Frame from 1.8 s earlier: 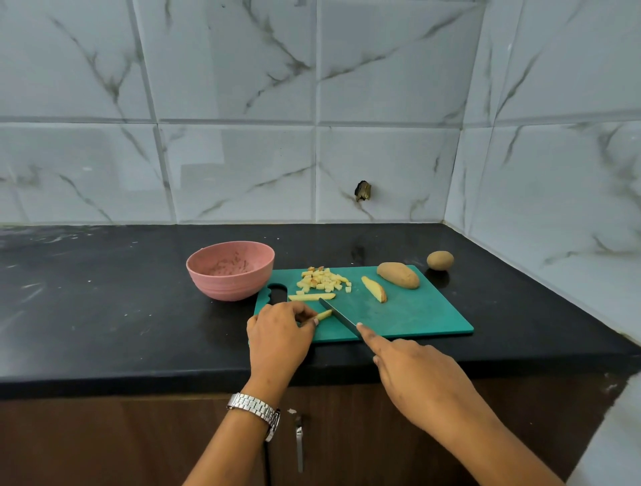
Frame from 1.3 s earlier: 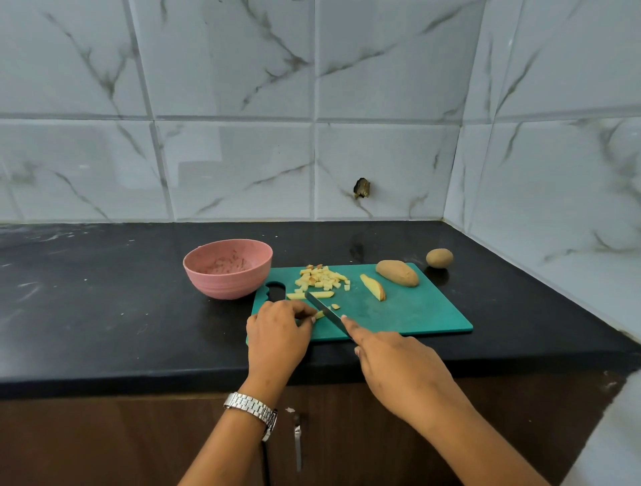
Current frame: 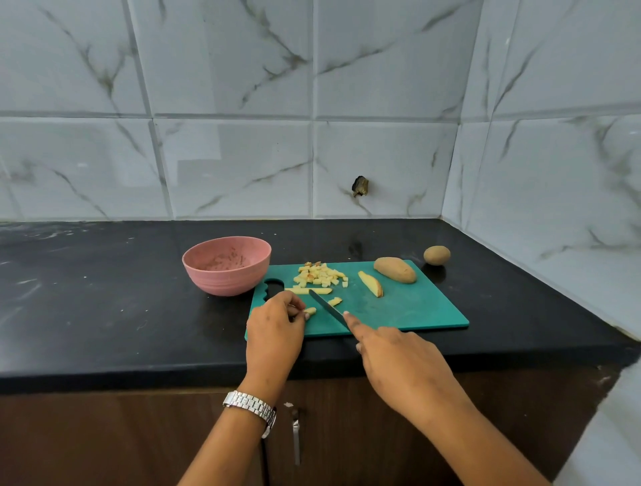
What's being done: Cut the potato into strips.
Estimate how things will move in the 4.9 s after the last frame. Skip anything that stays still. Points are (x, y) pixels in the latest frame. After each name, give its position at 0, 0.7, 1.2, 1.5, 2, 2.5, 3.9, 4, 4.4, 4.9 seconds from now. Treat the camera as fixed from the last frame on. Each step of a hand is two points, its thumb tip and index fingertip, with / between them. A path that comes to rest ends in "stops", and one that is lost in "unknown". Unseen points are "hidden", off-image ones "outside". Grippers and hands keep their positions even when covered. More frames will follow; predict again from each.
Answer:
kitchen knife with black handle: (343, 320) (329, 323) (358, 288) (346, 280) (339, 261) (349, 251) (341, 314) (338, 316) (331, 317) (321, 319)
potato strip: (309, 291) (309, 291) (316, 290) (318, 289) (313, 294) (314, 294) (321, 309) stops
left hand: (307, 310)/(306, 306) (304, 311)/(298, 304) (319, 301)/(317, 291) (310, 293)/(321, 285) (303, 287)/(305, 281) (307, 290)/(311, 286) (311, 304)/(312, 299) (310, 304)/(313, 300) (308, 310)/(307, 301) (302, 314)/(304, 312)
right hand: (359, 338)/(344, 292) (349, 343)/(333, 298) (351, 305)/(359, 288) (327, 314)/(353, 301) (337, 283)/(349, 276) (349, 276)/(349, 267) (359, 332)/(346, 290) (359, 342)/(342, 295) (350, 336)/(334, 291) (341, 340)/(325, 294)

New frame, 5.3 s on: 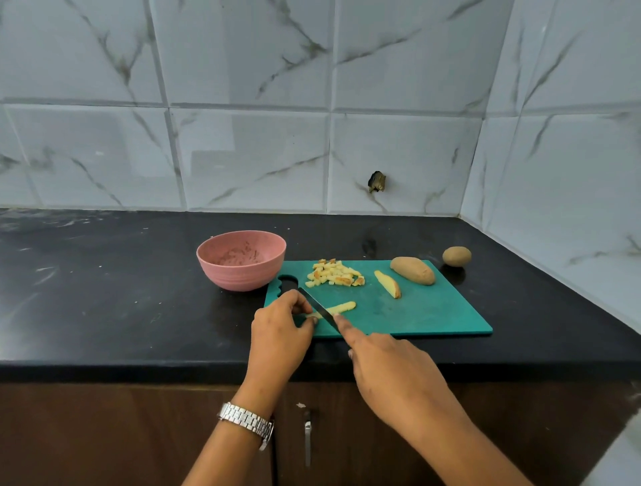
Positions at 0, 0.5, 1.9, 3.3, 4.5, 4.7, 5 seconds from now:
kitchen knife with black handle: (332, 320) (341, 312) (359, 274) (397, 252) (395, 271) (398, 267) (361, 278)
thick potato wedge: (388, 284) (388, 284) hidden (382, 286) (383, 293) (368, 299) (331, 312)
left hand: (315, 316)/(314, 310) (319, 308)/(317, 302) (338, 302)/(324, 291) (356, 284)/(353, 283) (387, 295)/(379, 287) (368, 297)/(362, 291) (330, 310)/(321, 305)
right hand: (354, 349)/(336, 296) (356, 333)/(343, 283) (343, 306)/(366, 296) (389, 283)/(396, 268) (400, 289)/(402, 292) (400, 287)/(403, 288) (359, 292)/(361, 297)

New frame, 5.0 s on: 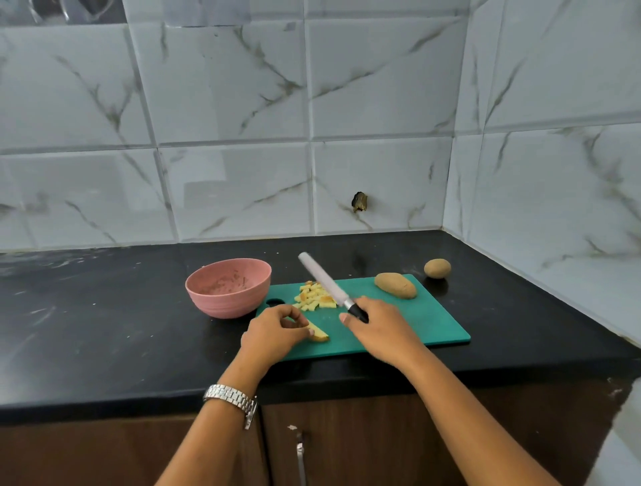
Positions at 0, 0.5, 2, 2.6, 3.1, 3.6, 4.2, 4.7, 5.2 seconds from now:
kitchen knife with black handle: (342, 297) (333, 332) (333, 340) (328, 336) (326, 338) (323, 337) (345, 339) (339, 337) (378, 338)
potato strip: hidden hidden hidden hidden hidden hidden (306, 329) (313, 326) (319, 323)
potato strip: hidden hidden hidden hidden hidden hidden (321, 323) (328, 318) (363, 313)
potato strip: hidden hidden hidden hidden hidden hidden hidden (332, 318) (365, 310)
left hand: (314, 330)/(306, 326) (314, 324)/(301, 308) (315, 327)/(301, 310) (314, 328)/(304, 313) (314, 330)/(307, 316) (312, 330)/(309, 318) (309, 325)/(298, 307) (309, 324)/(309, 301) (319, 323)/(318, 303)
right hand: (339, 311)/(343, 315) (342, 341)/(329, 306) (365, 365)/(336, 315) (341, 350)/(327, 309) (338, 349)/(323, 311) (330, 349)/(317, 313) (358, 352)/(346, 312) (350, 351)/(339, 310) (391, 348)/(381, 308)

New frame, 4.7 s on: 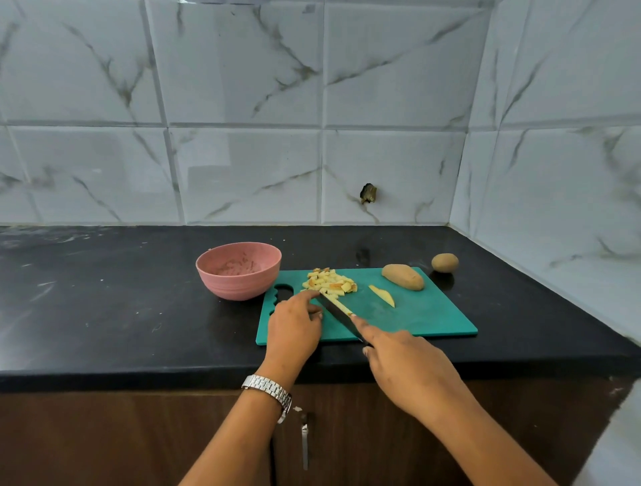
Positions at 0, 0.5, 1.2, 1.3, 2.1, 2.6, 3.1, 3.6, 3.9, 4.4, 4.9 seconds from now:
kitchen knife with black handle: (351, 323) (389, 325) (341, 321) (336, 317) (331, 320) (355, 321) (375, 316) (395, 299) (401, 291) (401, 286) (404, 284)
potato strip: (339, 305) (372, 302) stops
potato strip: (342, 305) (374, 299) stops
left hand: (318, 310)/(319, 287) (328, 310)/(328, 290) (324, 302)/(321, 298) (323, 302)/(321, 298) (314, 307)/(309, 298) (315, 303)/(308, 293) (321, 290)/(326, 283) (345, 297)/(350, 294) (332, 291)/(342, 295) (363, 292)/(363, 288) (363, 296)/(363, 290)
right hand: (362, 336)/(352, 296) (402, 336)/(393, 296) (368, 357)/(349, 299) (363, 347)/(344, 293) (361, 352)/(339, 297) (367, 331)/(354, 296) (382, 321)/(367, 297) (404, 303)/(387, 280) (408, 299)/(400, 274) (401, 296)/(402, 277) (407, 296)/(409, 278)

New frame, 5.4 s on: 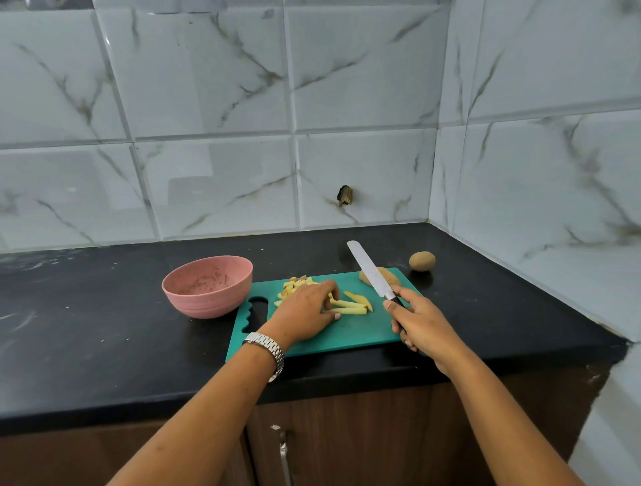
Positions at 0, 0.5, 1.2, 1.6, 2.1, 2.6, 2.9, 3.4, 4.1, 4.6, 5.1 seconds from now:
kitchen knife with black handle: (383, 287) (353, 329) (340, 337) (329, 328) (318, 338) (308, 340) (304, 337) (347, 292) (373, 273) (374, 273) (381, 271)
potato strip: (346, 311) (313, 330) (312, 331) (311, 331) (312, 329) (312, 328) (314, 328) (318, 326) (307, 298) hidden hidden
left hand: (339, 311)/(337, 302) (305, 328)/(303, 326) (310, 325)/(311, 324) (305, 328)/(309, 324) (299, 332)/(294, 326) (294, 330)/(282, 322) (292, 331)/(280, 323) (303, 310)/(303, 305) (309, 303)/(320, 297) (308, 308)/(319, 305) (336, 303)/(345, 291)
right hand: (384, 300)/(388, 280) (359, 341)/(350, 298) (364, 364)/(346, 314) (348, 349)/(333, 306) (342, 364)/(323, 314) (333, 369)/(313, 319) (327, 357)/(305, 314) (353, 306)/(344, 276) (376, 292)/(379, 258) (376, 292)/(379, 258) (383, 288)/(387, 257)

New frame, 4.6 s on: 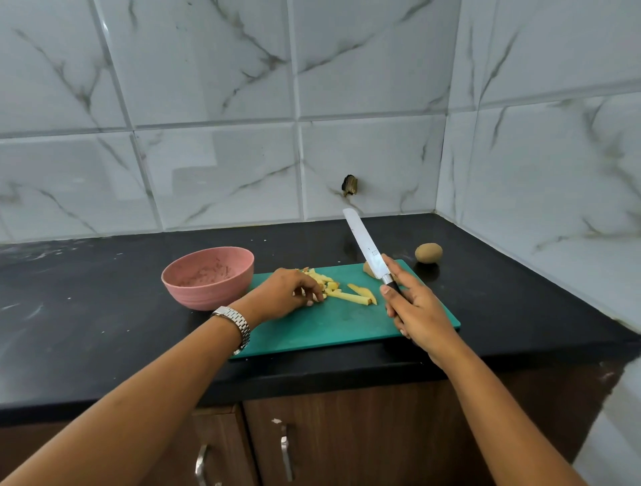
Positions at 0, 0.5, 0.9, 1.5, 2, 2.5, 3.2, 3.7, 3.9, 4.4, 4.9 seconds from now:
kitchen knife with black handle: (379, 265) (387, 263) (387, 264) (328, 324) (332, 332) (332, 330) (319, 329) (317, 325) (310, 333) (303, 332) (291, 328)
potato strip: (349, 297) (352, 297) (346, 303) (306, 323) (302, 324) (301, 323) (299, 323) (294, 328) (289, 328) (282, 332) (278, 335)
left hand: (310, 301)/(322, 298) (339, 295)/(349, 283) (338, 295)/(335, 283) (305, 315)/(303, 307) (300, 314)/(299, 313) (296, 315)/(300, 313) (294, 315)/(297, 312) (291, 321)/(294, 313) (292, 322)/(292, 313) (284, 328)/(280, 318) (283, 337)/(275, 323)
right hand: (381, 285)/(384, 250) (389, 280)/(393, 248) (388, 279)/(391, 248) (343, 338)/(332, 294) (356, 350)/(340, 303) (353, 344)/(337, 301) (343, 350)/(324, 305) (334, 343)/(321, 300) (333, 356)/(315, 309) (325, 355)/(305, 307) (311, 346)/(298, 305)

